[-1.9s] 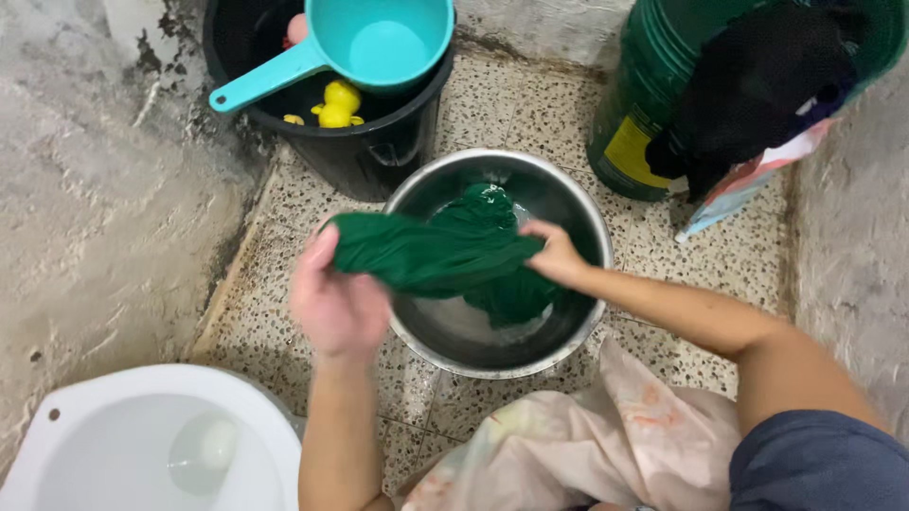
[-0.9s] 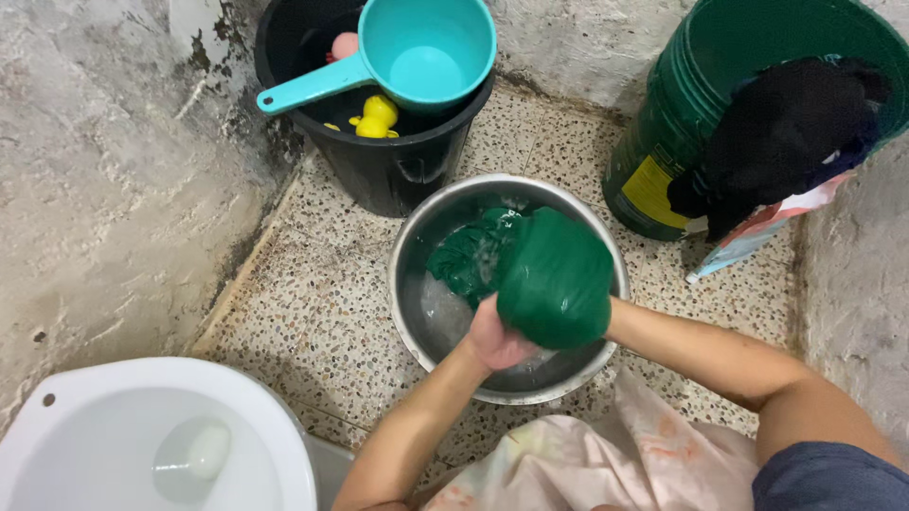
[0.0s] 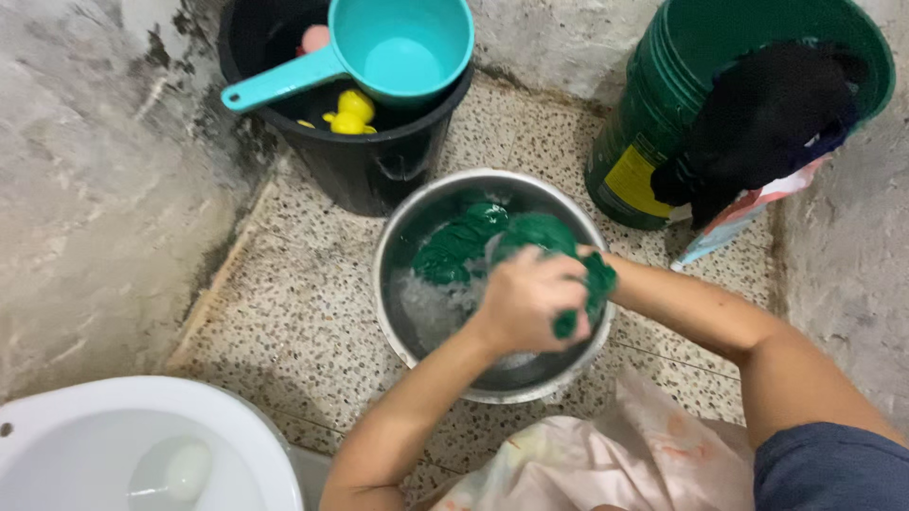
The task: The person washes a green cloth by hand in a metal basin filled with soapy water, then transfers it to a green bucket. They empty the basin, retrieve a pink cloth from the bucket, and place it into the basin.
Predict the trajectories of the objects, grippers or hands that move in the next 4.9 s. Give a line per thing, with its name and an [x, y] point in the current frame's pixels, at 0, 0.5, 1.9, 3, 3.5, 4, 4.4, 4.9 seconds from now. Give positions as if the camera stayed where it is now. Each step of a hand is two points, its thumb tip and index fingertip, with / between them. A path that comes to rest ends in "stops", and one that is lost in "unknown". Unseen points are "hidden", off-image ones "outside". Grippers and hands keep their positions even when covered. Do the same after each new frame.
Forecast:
large green cloth: [554, 258] [545, 309] [576, 299] [772, 73] [766, 108] stops
small green cloth: [457, 244] [457, 244] [457, 244] [457, 244] [457, 244] [460, 271] [482, 287] [522, 248]
left hand: [576, 310]/[569, 304] [594, 362]/[586, 359] [538, 283]/[565, 284] [520, 288]/[523, 294] [518, 296]/[518, 304] [457, 344]/[446, 328] [464, 320]/[461, 304] [441, 283]/[439, 275]
right hand: [521, 254]/[512, 265] [509, 296]/[491, 300] [642, 304]/[615, 239] [811, 49]/[836, 15] [804, 57]/[828, 15] [504, 352]/[480, 303] [508, 359]/[483, 330] [571, 202]/[562, 208]

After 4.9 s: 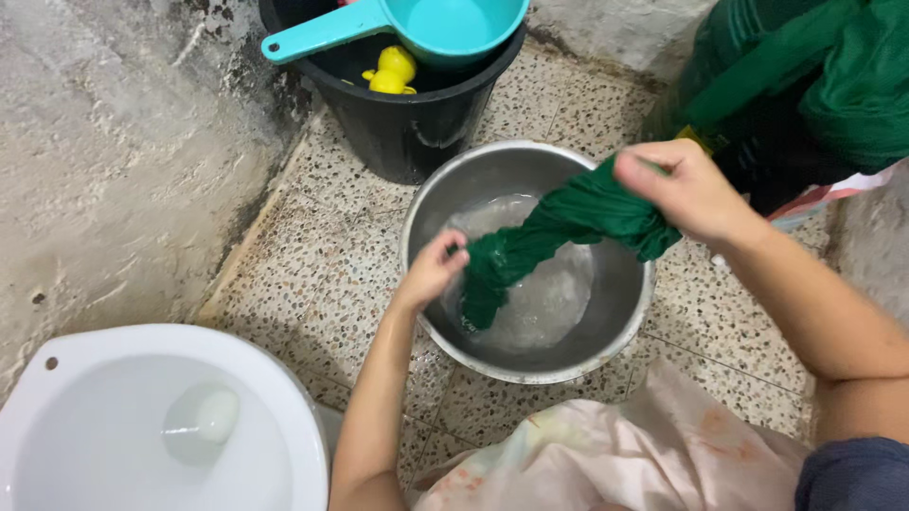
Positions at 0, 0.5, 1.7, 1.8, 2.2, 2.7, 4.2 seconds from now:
small green cloth: [554, 227] [535, 224] [536, 259] [530, 257] [502, 260] [517, 278] [510, 295]
left hand: [467, 257]/[466, 249] [429, 230]/[407, 213] [470, 301]/[454, 287] [468, 294]/[453, 278] [455, 260]/[447, 232] [404, 238]/[405, 221] [486, 241]/[486, 242]
right hand: [619, 175]/[607, 182] [641, 129]/[637, 147] [579, 179]/[575, 156] [579, 179]/[572, 141] [521, 331]/[514, 312] [591, 239]/[579, 252] [483, 232]/[486, 230]

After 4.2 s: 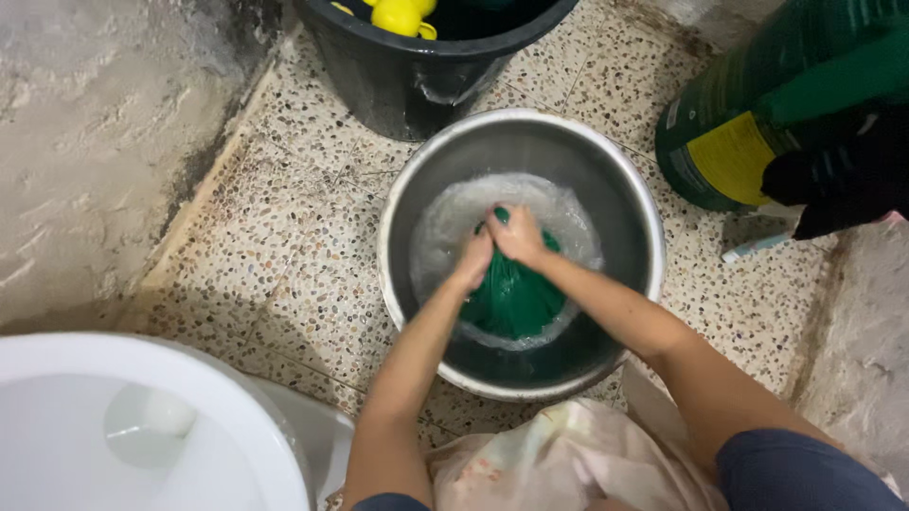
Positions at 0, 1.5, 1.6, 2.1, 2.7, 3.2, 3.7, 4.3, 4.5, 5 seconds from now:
small green cloth: [511, 284] [497, 211] [502, 213] [500, 256] [574, 260] [544, 236] [515, 256] [536, 242] [536, 238] [522, 250]
left hand: [487, 217]/[486, 217] [448, 240]/[449, 243] [446, 236]/[448, 236] [500, 241]/[515, 231] [441, 222]/[455, 206] [457, 277]/[474, 218] [510, 309]/[497, 264] [554, 261]/[500, 218] [520, 244]/[484, 197] [502, 256]/[519, 229]
right hand: [487, 210]/[490, 208] [528, 238]/[528, 237] [542, 225]/[542, 231] [508, 267]/[504, 253] [697, 271]/[744, 284] [635, 209]/[623, 192] [609, 260]/[576, 214] [604, 219]/[595, 192] [597, 228]/[593, 214] [567, 213]/[569, 183]

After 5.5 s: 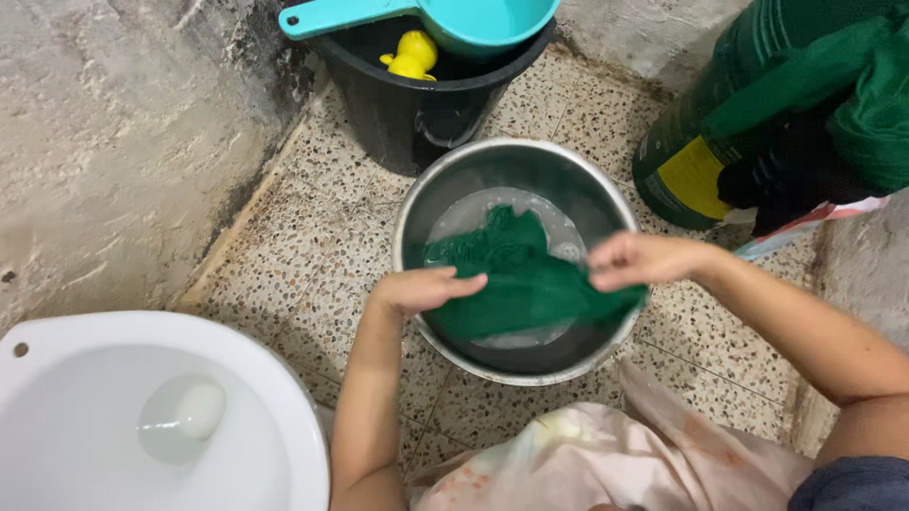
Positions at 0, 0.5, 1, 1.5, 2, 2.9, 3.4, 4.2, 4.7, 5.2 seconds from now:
small green cloth: [514, 284] [502, 292] [501, 281] [492, 262] [505, 220] [514, 262] [533, 190] [498, 259] [494, 262] [481, 301]
left hand: [477, 274]/[457, 274] [489, 271]/[466, 223] [484, 252]/[476, 219] [484, 256]/[444, 234] [425, 215]/[469, 207] [490, 221]/[505, 225] [479, 197]/[450, 219] [426, 253]/[412, 242] [476, 291]/[460, 269] [444, 234]/[427, 206]
right hand: [589, 271]/[596, 284] [510, 257]/[521, 216] [498, 242]/[503, 231] [502, 240]/[530, 228] [534, 180]/[555, 170] [504, 227]/[507, 212] [609, 133]/[607, 118] [561, 241]/[554, 213] [554, 260]/[549, 230] [520, 304]/[515, 295]

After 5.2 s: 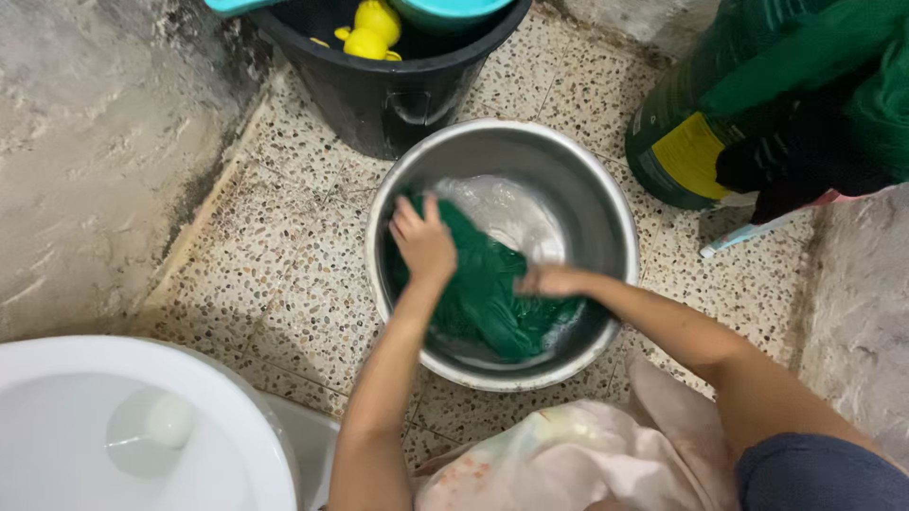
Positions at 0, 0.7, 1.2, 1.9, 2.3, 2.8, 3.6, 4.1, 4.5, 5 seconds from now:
small green cloth: [486, 287] [499, 268] [497, 259] [498, 248] [498, 254] [506, 265] [499, 226] [524, 292] [523, 257] [478, 266]
left hand: [444, 221]/[425, 192] [486, 247]/[465, 215] [485, 222]/[479, 209] [429, 227]/[475, 230] [467, 228]/[507, 231] [486, 230]/[487, 235] [465, 290]/[443, 254] [474, 258]/[463, 258] [450, 239]/[490, 241] [448, 222]/[501, 223]
right hand: [527, 288]/[522, 278] [515, 237]/[517, 214] [505, 213]/[501, 201] [548, 201]/[518, 184] [470, 338]/[462, 291] [502, 219]/[507, 215] [524, 310]/[500, 272] [537, 321]/[522, 300] [586, 253]/[572, 241] [473, 315]/[472, 256]

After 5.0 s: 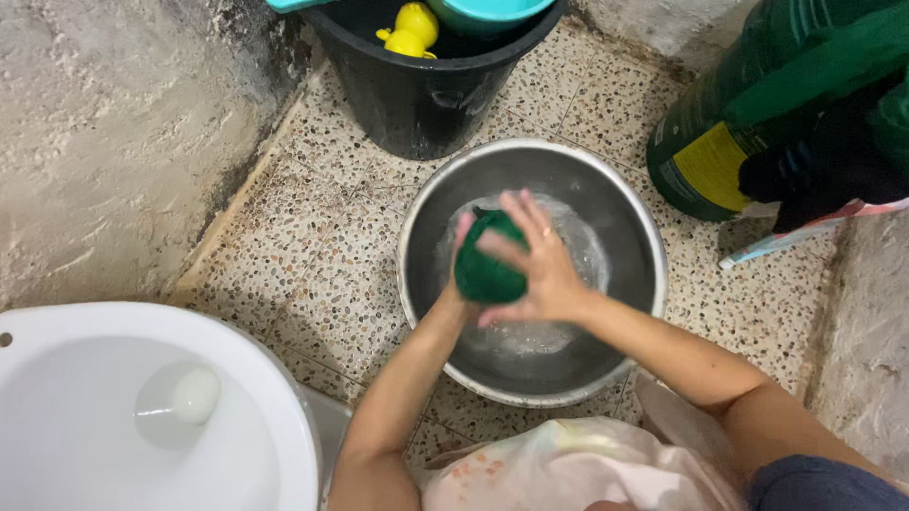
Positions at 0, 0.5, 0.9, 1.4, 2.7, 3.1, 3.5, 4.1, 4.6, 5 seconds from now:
small green cloth: [490, 258] [498, 270] [509, 250] [501, 273] [517, 275] [513, 278] [516, 284] [512, 282] [522, 218] [503, 255]
left hand: [461, 216]/[513, 220] [493, 247]/[502, 243] [474, 274]/[428, 251] [479, 279]/[453, 264] [455, 230]/[450, 229] [475, 238]/[461, 210] [485, 255]/[480, 223] [488, 232]/[486, 215] [441, 206]/[497, 205] [486, 239]/[507, 225]
right hand: [484, 304]/[487, 246] [498, 264]/[504, 247] [603, 174]/[605, 156] [535, 253]/[530, 230] [578, 226]/[588, 228] [514, 236]/[520, 203] [540, 252]/[544, 239] [516, 222]/[510, 217] [603, 161]/[586, 152] [466, 286]/[474, 220]

